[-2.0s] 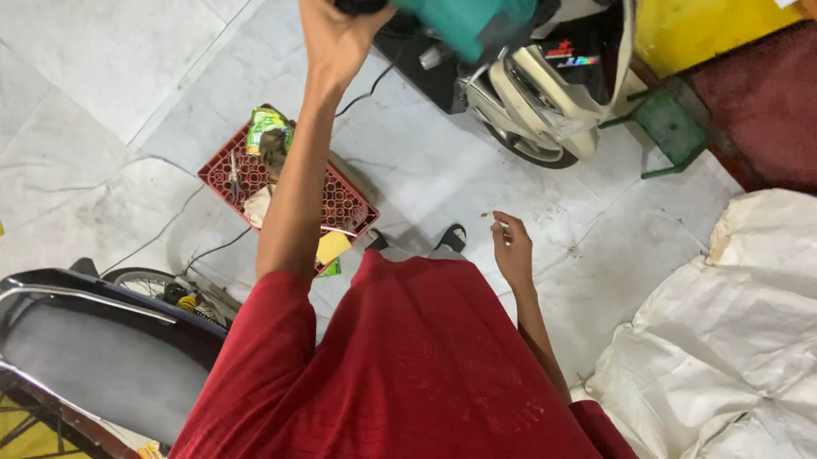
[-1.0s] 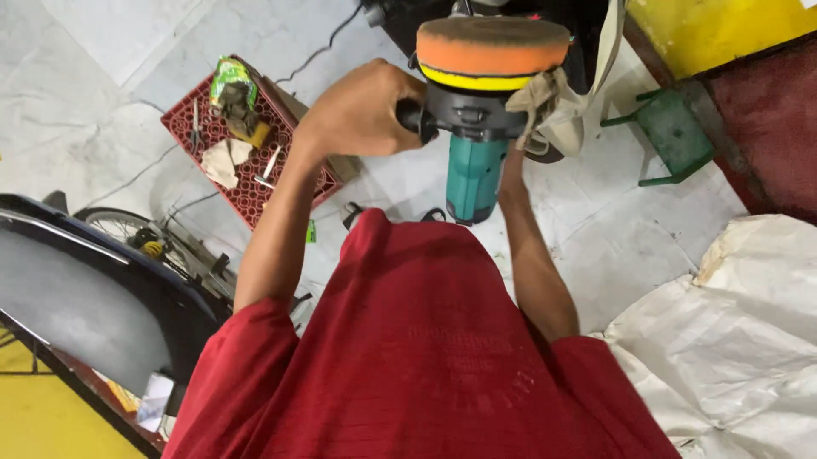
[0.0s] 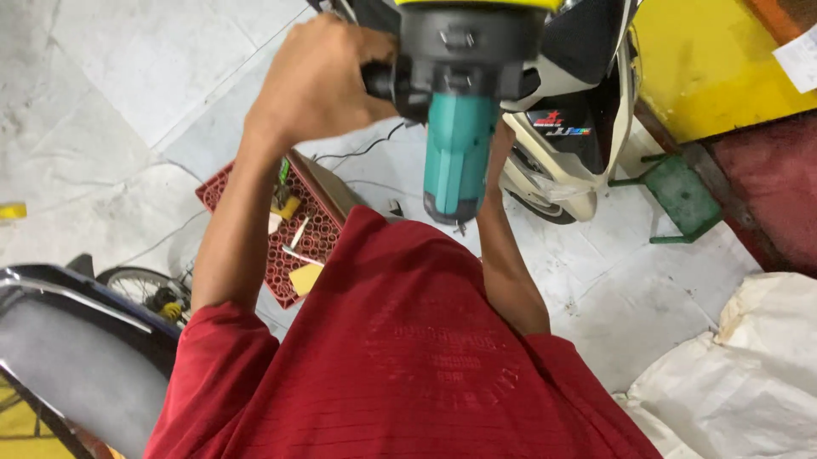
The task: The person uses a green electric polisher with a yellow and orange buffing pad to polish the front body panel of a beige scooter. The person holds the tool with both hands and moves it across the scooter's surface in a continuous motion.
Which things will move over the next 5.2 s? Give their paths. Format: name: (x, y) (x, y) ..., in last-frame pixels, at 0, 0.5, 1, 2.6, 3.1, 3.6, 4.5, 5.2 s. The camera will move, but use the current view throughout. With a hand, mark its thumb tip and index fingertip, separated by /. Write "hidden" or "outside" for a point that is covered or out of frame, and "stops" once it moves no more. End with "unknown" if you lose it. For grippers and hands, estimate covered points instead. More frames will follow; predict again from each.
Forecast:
green electric polisher with orange and yellow pad: (462, 96) (614, 153) (666, 149) (630, 113) hidden hidden (596, 152) (519, 145)
beige strip of rag: (482, 188) (465, 213) stops
left hand: (398, 101)/(385, 74) (512, 160)/(525, 118) (551, 174)/(560, 128) (483, 160)/(464, 90) (274, 59)/(270, 54) (345, 138)/(346, 160) (511, 188)/(495, 141) (495, 170)/(482, 165)
right hand: (448, 118)/(457, 119) (427, 134)/(435, 134) (456, 143)/(461, 142) (558, 161)/(558, 135) unknown

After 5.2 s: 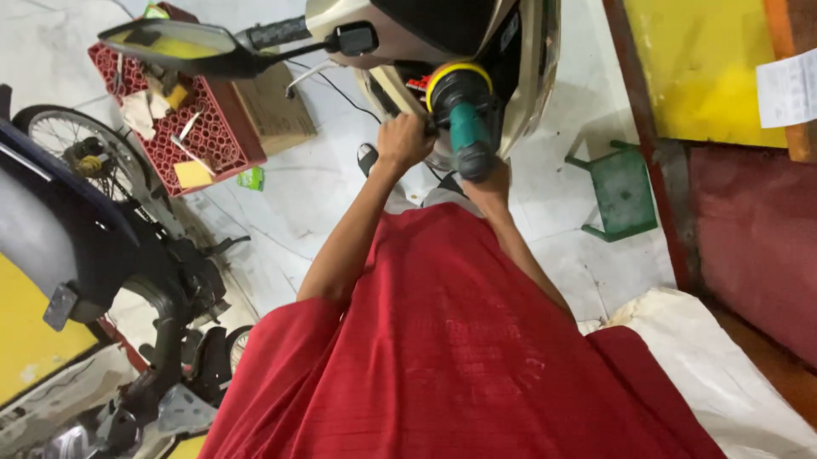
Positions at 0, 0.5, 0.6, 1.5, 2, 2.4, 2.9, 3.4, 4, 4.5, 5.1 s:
green electric polisher with orange and yellow pad: (465, 117) (462, 118) (465, 145) (499, 133) (577, 86) (591, 65) (636, 58) (571, 60) (550, 56) (540, 39) (524, 84)
left hand: (432, 139)/(422, 130) (428, 143)/(415, 143) (427, 158)/(419, 158) (457, 146)/(452, 143) (496, 97)/(487, 97) (490, 76)/(482, 71) (483, 57)/(470, 58) (488, 84)/(481, 74) (477, 75)/(472, 68) (465, 72)/(460, 60) (440, 107)/(435, 96)
right hand: (458, 173)/(475, 161) (456, 174)/(470, 156) (456, 186)/(467, 167) (487, 178)/(493, 186) (536, 129)/(546, 108) (541, 102)/(553, 75) (566, 83)/(576, 47) (551, 117)/(550, 112) (518, 106)/(522, 111) (517, 100)/(523, 105) (538, 129)/(542, 132)

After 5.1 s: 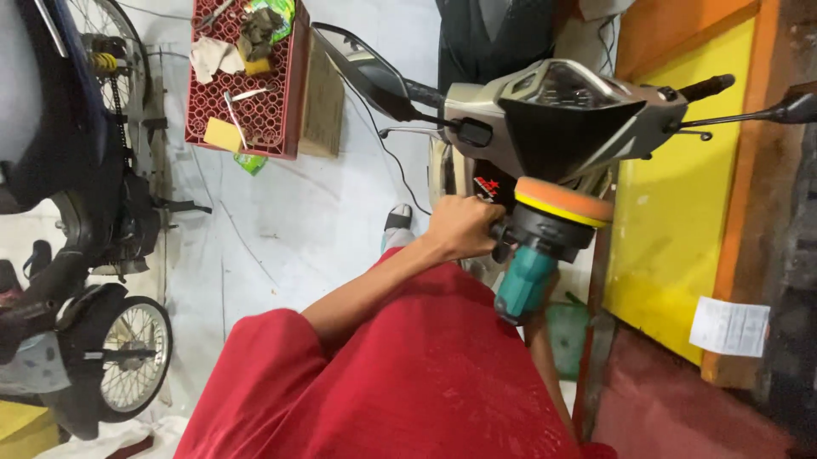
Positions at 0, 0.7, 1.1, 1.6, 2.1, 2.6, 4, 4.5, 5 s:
green electric polisher with orange and yellow pad: (541, 245) (542, 255) (598, 221) (649, 206) (648, 194) (635, 220) (617, 224) (625, 217) (640, 212)
left hand: (492, 235)/(492, 225) (514, 255)/(506, 243) (569, 217)/(566, 209) (616, 201)/(612, 193) (627, 197)/(619, 190) (604, 221)/(598, 211) (579, 216)/(578, 199) (579, 212)/(575, 198) (593, 211)/(598, 196)
right hand: (526, 273)/(527, 276) (548, 249)/(547, 248) (551, 231)/(551, 227) (597, 228)/(597, 219) (593, 208)/(594, 202) (593, 256)/(593, 246) (570, 251)/(578, 251) (590, 245)/(598, 244) (609, 244)/(613, 239)

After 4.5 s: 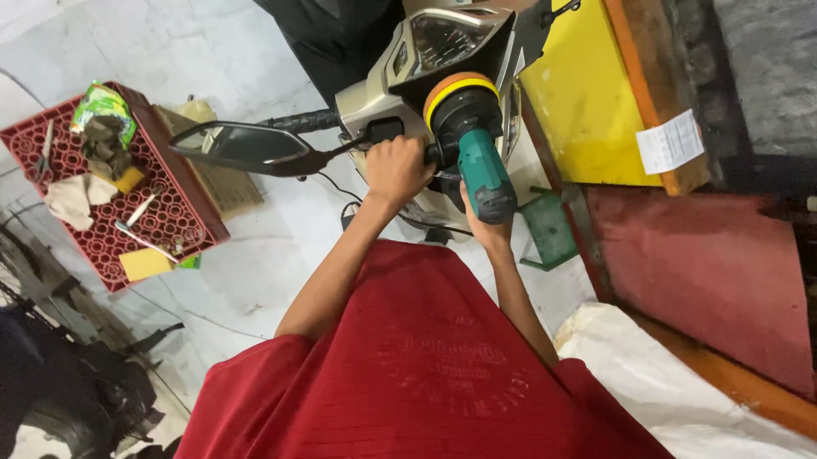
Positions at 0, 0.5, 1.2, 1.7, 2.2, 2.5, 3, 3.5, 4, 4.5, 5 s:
green electric polisher with orange and yellow pad: (472, 138) (479, 127) (473, 130) (470, 144) (469, 132) (478, 151) (471, 123) (492, 125) (468, 126) (461, 146) (453, 189)
left hand: (430, 161)/(418, 151) (438, 155)/(434, 138) (434, 160)/(426, 149) (428, 172)/(425, 156) (428, 162)/(426, 146) (440, 177)/(434, 166) (429, 154)/(421, 144) (446, 154)/(438, 140) (424, 159)/(416, 146) (422, 174)/(416, 168) (418, 214)/(413, 206)
right hand: (461, 181)/(471, 173) (473, 174)/(476, 164) (469, 185)/(480, 181) (470, 198)/(481, 182) (473, 190)/(487, 174) (478, 207)/(491, 192) (472, 183)/(487, 171) (484, 180)/(498, 175) (470, 187)/(482, 176) (467, 202)/(477, 193) (455, 238)/(465, 231)

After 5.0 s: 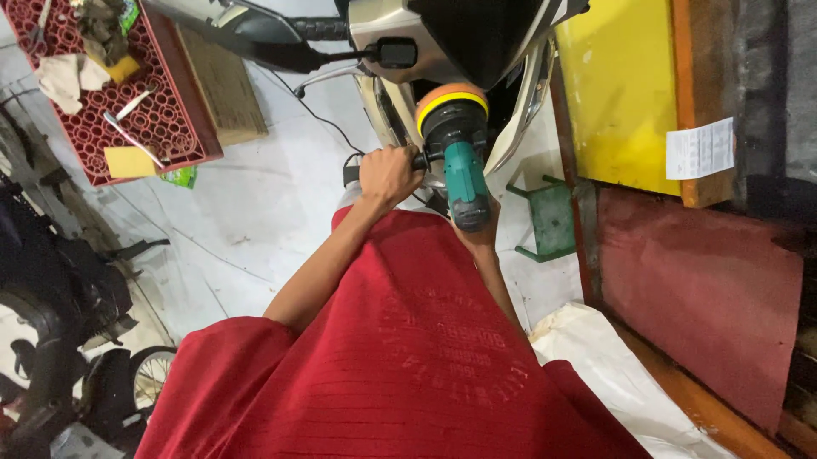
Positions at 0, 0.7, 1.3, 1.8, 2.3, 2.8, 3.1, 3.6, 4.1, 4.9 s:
green electric polisher with orange and yellow pad: (460, 150) (448, 170) (438, 167) (435, 173) (455, 167) (462, 158) (458, 160) (458, 155) (462, 146) (443, 134)
left hand: (416, 169)/(413, 160) (411, 193)/(401, 193) (404, 195)/(394, 196) (406, 202)/(394, 196) (419, 176)/(415, 163) (427, 152)/(419, 145) (424, 156)/(414, 145) (424, 152)/(414, 145) (424, 146)/(417, 140) (407, 140)/(395, 139)
right hand: (450, 204)/(462, 200) (446, 211)/(456, 207) (441, 206)/(445, 200) (438, 214)/(442, 207) (436, 205)/(447, 200) (437, 191)/(458, 188) (434, 188)/(451, 185) (437, 190)/(449, 187) (444, 183)/(460, 174) (433, 175)/(442, 173)

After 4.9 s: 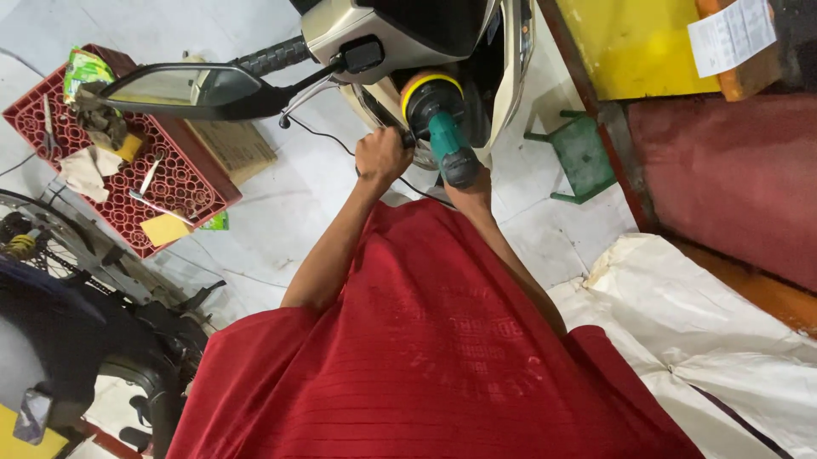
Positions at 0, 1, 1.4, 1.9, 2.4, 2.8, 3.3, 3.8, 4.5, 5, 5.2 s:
green electric polisher with orange and yellow pad: (442, 125) (435, 124) (440, 143) (480, 144) (504, 137) (507, 136) (489, 137) (484, 134) (482, 137) stops
left hand: (408, 143)/(396, 145) (400, 140)/(391, 140) (411, 158)/(397, 155) (444, 150)/(434, 146) (473, 153)/(462, 147) (480, 157)/(467, 158) (465, 160)/(456, 164) (453, 157)/(446, 150) stops
right hand: (444, 167)/(452, 162) (436, 164)/(444, 156) (440, 185)/(447, 185) (458, 183)/(464, 185) (493, 177)/(497, 173) (509, 175)/(507, 168) (499, 180)/(503, 171) (488, 174)/(492, 173) (476, 180)/(483, 177) stops

